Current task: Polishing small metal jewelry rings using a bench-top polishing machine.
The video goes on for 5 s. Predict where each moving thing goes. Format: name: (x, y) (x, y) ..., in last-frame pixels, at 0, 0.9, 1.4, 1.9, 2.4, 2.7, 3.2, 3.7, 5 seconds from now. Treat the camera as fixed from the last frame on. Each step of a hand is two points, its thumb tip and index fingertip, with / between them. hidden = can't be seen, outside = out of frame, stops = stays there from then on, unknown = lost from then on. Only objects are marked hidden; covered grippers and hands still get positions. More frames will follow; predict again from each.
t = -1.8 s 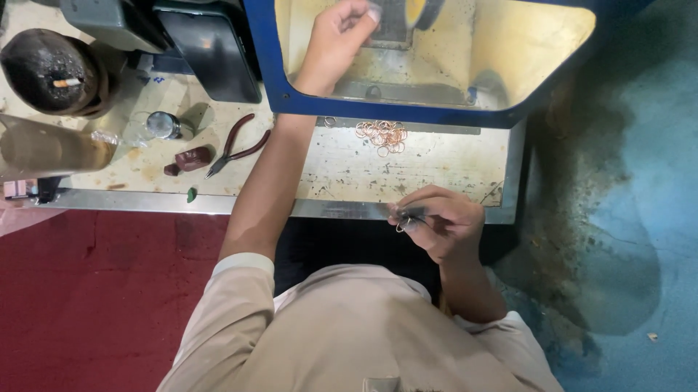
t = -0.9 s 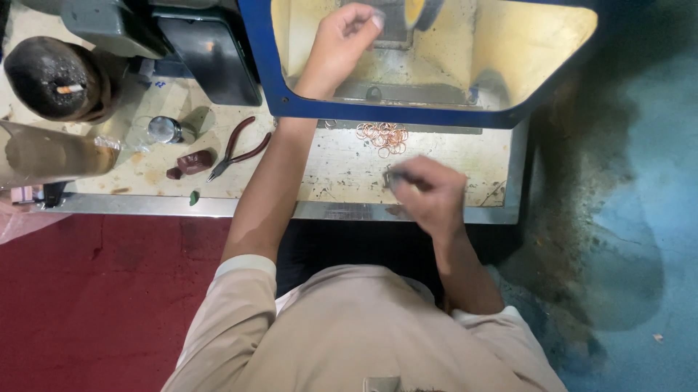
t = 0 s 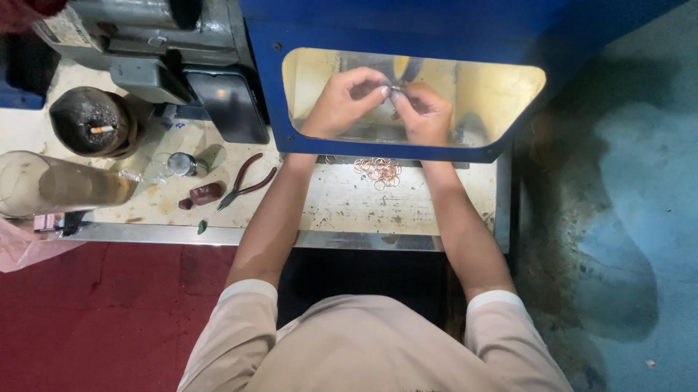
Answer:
small metal ring: (392, 89) (394, 79) (392, 80) (396, 80) (391, 80) (331, 157) stops
dark polishing compound lump: hidden hidden hidden hidden hidden hidden (387, 112) (405, 84) hidden
left hand: (388, 89)/(392, 89) (390, 80)/(390, 76) (388, 79)/(386, 80) (390, 78)/(393, 77) (379, 69)/(382, 66) (354, 54)/(358, 58) (374, 120)/(376, 117) (384, 148)/(386, 144) (398, 80)/(402, 79)
right hand: (393, 93)/(393, 90) (393, 81)/(393, 91) (388, 81)/(389, 92) (398, 81)/(398, 88) (389, 83)/(394, 87) (338, 152)/(342, 147) (377, 126)/(385, 110) (393, 89)/(421, 63) (400, 82)/(402, 87)

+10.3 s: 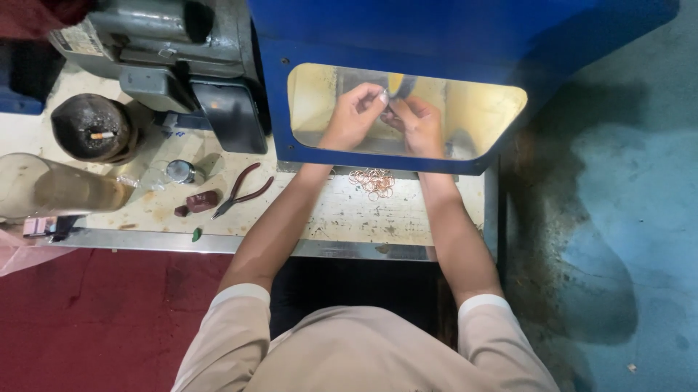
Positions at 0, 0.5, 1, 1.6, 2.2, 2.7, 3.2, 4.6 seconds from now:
small metal ring: (386, 97) (388, 98) (393, 103) (361, 87) (366, 85) (378, 103) (386, 105) (388, 100)
dark polishing compound lump: hidden hidden hidden (379, 148) (396, 104) hidden hidden hidden
left hand: (390, 98)/(394, 95) (391, 95)/(394, 96) (393, 102)/(397, 102) (359, 90)/(354, 100) (369, 87)/(362, 97) (376, 107)/(373, 108) (380, 112)/(384, 106) (386, 102)/(386, 96)
right hand: (387, 98)/(389, 105) (388, 101)/(391, 101) (392, 104)/(397, 106) (377, 165)/(371, 152) (390, 105)/(416, 88) (376, 115)/(387, 108) (390, 106)/(389, 109) (388, 102)/(390, 105)

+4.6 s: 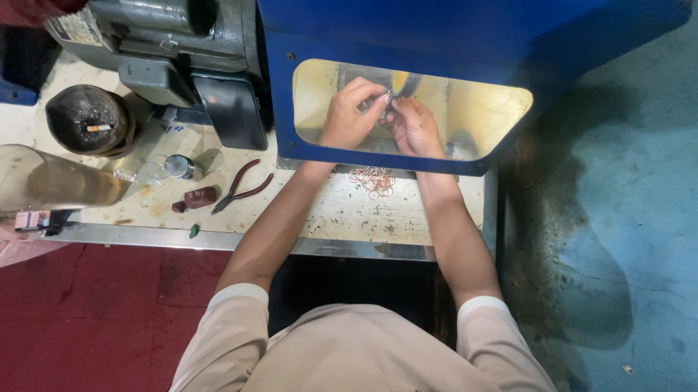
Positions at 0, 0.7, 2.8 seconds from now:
small metal ring: (389, 97) (382, 233) (364, 241)
left hand: (388, 99)/(388, 92) (368, 85)/(374, 85) unknown
right hand: (389, 99)/(391, 102) (382, 234)/(371, 244) (366, 237)/(359, 245)

